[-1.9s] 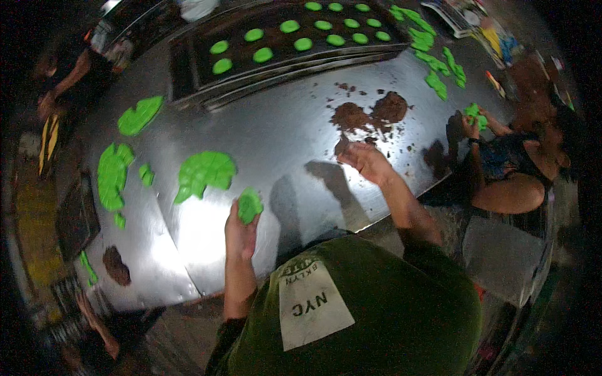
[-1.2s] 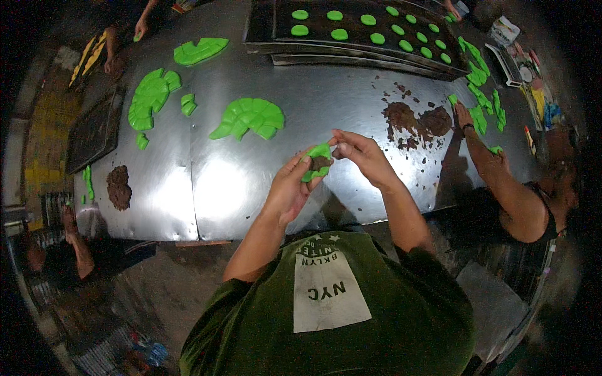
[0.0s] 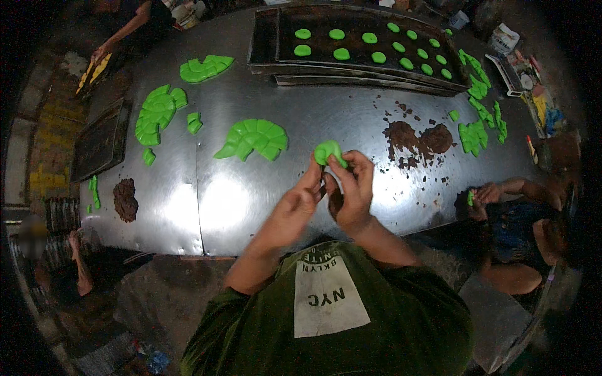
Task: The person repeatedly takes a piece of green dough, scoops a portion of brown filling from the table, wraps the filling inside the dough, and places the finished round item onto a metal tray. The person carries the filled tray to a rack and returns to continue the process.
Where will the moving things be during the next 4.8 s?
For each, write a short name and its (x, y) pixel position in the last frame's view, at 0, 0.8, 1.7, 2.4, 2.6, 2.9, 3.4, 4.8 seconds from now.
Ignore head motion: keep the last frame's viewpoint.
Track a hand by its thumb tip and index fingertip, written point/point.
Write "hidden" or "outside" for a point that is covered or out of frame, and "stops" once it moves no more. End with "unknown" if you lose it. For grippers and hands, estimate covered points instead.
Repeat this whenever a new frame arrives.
green dough piece: (328, 153) (306, 224) (327, 201) (331, 207) (331, 207) (323, 194) (302, 17) (302, 17)
green dough piece: (223, 152) (223, 152) (223, 152) (223, 152) (223, 152) (227, 155) (230, 161) (326, 176)
left hand: (316, 187)/(316, 149) (280, 203)/(300, 208) (307, 206)/(315, 211) (256, 192)/(261, 190) (232, 167)/(233, 167) (222, 149)/(217, 156) (235, 171)/(226, 174) (260, 177)/(289, 171)
right hand: (328, 174)/(331, 159) (312, 243)/(314, 225) (328, 205)/(328, 202) (309, 177)/(312, 161) (332, 211)/(332, 194) (323, 192)/(319, 184) (303, 37)/(298, 30) (300, 189)/(313, 174)

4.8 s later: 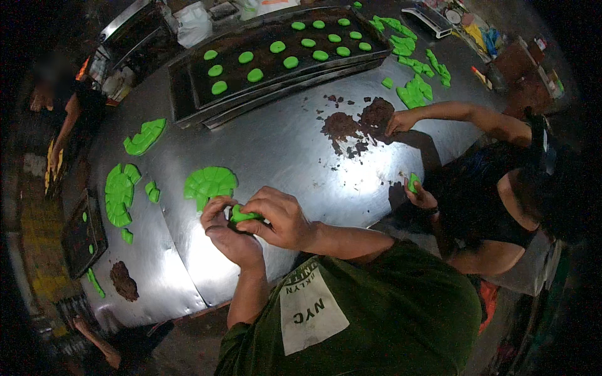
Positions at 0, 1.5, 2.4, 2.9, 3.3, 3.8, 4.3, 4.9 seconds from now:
green dough piece: (244, 215) (258, 194) (266, 192) (264, 167) (252, 162) (271, 265) (258, 277) (292, 223)
portion of brown filling: hidden (327, 145) (269, 192) hidden hidden hidden hidden hidden
left hand: (201, 233)/(227, 215) (242, 194)/(255, 187) (257, 192)/(263, 180) (260, 176)/(260, 163) (238, 196)/(246, 169) (257, 249)/(266, 247) (212, 245)/(253, 246) (263, 222)/(279, 218)
right hand: (240, 229)/(247, 211) (330, 141)/(327, 141) (280, 186)/(279, 180) (277, 174)/(274, 154) (262, 185)/(260, 174) (282, 262)/(273, 247) (273, 277)/(261, 261) (296, 220)/(293, 216)

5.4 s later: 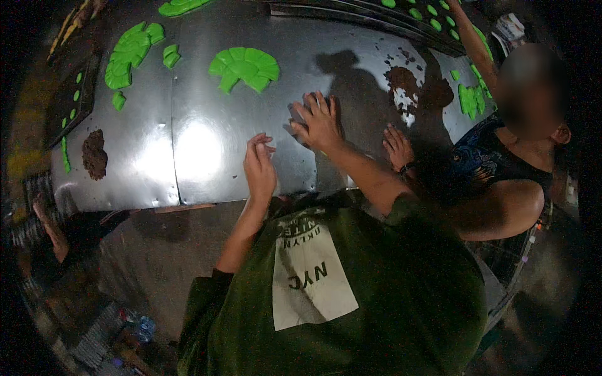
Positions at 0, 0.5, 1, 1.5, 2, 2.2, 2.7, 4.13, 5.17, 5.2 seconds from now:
green dough piece: outside outside outside outside outside outside (235, 44) outside outside outside
green dough piece: (326, 147) (327, 151) hidden outside outside outside (304, 15) outside outside outside
dark metal baking tray: (386, 9) (386, 9) (386, 9) outside outside outside (374, 50) outside outside outside
left hand: (261, 144)/(267, 138) (262, 116)/(258, 110) (261, 123)/(261, 121) (261, 125)/(260, 126) (232, 76)/(246, 80) (257, 29)/(260, 39) (243, 150)/(242, 136) outside outside outside
right hand: (294, 124)/(299, 103) (326, 157)/(326, 140) unknown

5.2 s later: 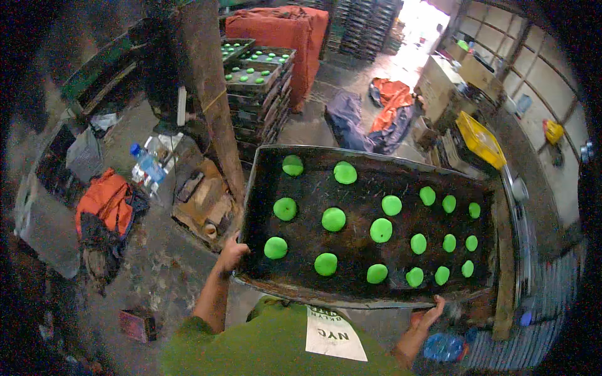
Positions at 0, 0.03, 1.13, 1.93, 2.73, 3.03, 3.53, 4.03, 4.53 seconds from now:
green dough piece: (293, 165) (289, 152) (231, 64) (224, 73) (225, 72) (223, 74) (223, 74) hidden hidden
green dough piece: (345, 173) (340, 156) (244, 56) (234, 63) (235, 63) (234, 64) (234, 64) hidden hidden
dark metal baking tray: (373, 229) (371, 211) (271, 57) (260, 60) (260, 60) (259, 60) (259, 60) hidden hidden
left hand: (243, 249)/(246, 233) (244, 236)/(246, 221) (239, 105)/(235, 109) (236, 99)/(237, 109) (235, 88)/(233, 99) (250, 102)/(251, 111) (318, 223)/(317, 226) (377, 291)/(379, 291) (307, 366)/(310, 363)
right hand: (435, 302)/(432, 297) (439, 284)/(435, 279) (312, 57)/(309, 58) (291, 57)/(289, 60) (292, 58)/(291, 63) (299, 65)/(299, 68) (319, 155)/(320, 156) (257, 247)/(260, 246) (213, 333)/(215, 329)

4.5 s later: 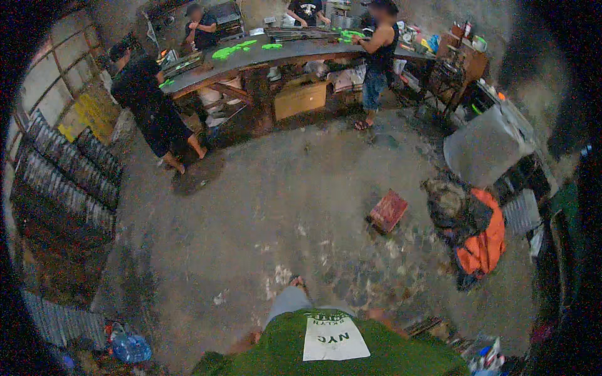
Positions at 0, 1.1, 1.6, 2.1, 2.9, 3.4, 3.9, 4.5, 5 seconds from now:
green dough piece: hidden (284, 45) (284, 45) (285, 48) (294, 10) (301, 37) (297, 39) (299, 24) (300, 29)
portion of brown filling: hidden hidden hidden hidden hidden hidden (332, 50) (302, 30) (301, 36)
left hand: (262, 324)/(261, 324) (274, 71)/(275, 75) (280, 51)/(281, 52) (286, 54)/(283, 56) (291, 17)/(290, 24) (297, 42)/(299, 45) (293, 44)/(294, 47) (294, 31)/(298, 33) (299, 34)/(298, 36)
right hand: (365, 299)/(365, 299) (342, 110)/(343, 113) (369, 82)/(370, 84) (364, 53)/(359, 52) (294, 16)/(294, 18) (309, 42)/(305, 38) (333, 50)/(331, 49) (304, 30)/(304, 30) (305, 34)/(303, 36)

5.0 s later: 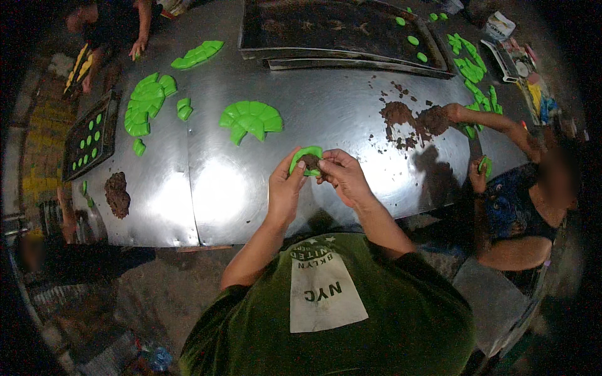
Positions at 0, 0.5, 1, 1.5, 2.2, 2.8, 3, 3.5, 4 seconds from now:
green dough piece: (307, 160) (322, 127) (314, 152) (306, 171) (313, 235) (290, 211) (300, 199) (327, 182) (344, 171)
portion of brown filling: (309, 163) (318, 136) hidden hidden hidden hidden hidden hidden hidden
left hand: (301, 163)/(299, 150) (313, 138)/(309, 128) (301, 156)/(303, 144) (319, 205)/(302, 165) (287, 190)/(302, 191) (281, 167)/(308, 182) (298, 173)/(316, 185) (241, 194)/(252, 196) (222, 129)/(231, 132)
right hand: (324, 161)/(320, 151) (325, 134)/(325, 127) (327, 172)/(322, 153) (311, 185)/(313, 174) (323, 214)/(322, 204) (301, 205)/(299, 190) (315, 201)/(313, 194) (296, 149)/(304, 125) (354, 137)/(349, 132)

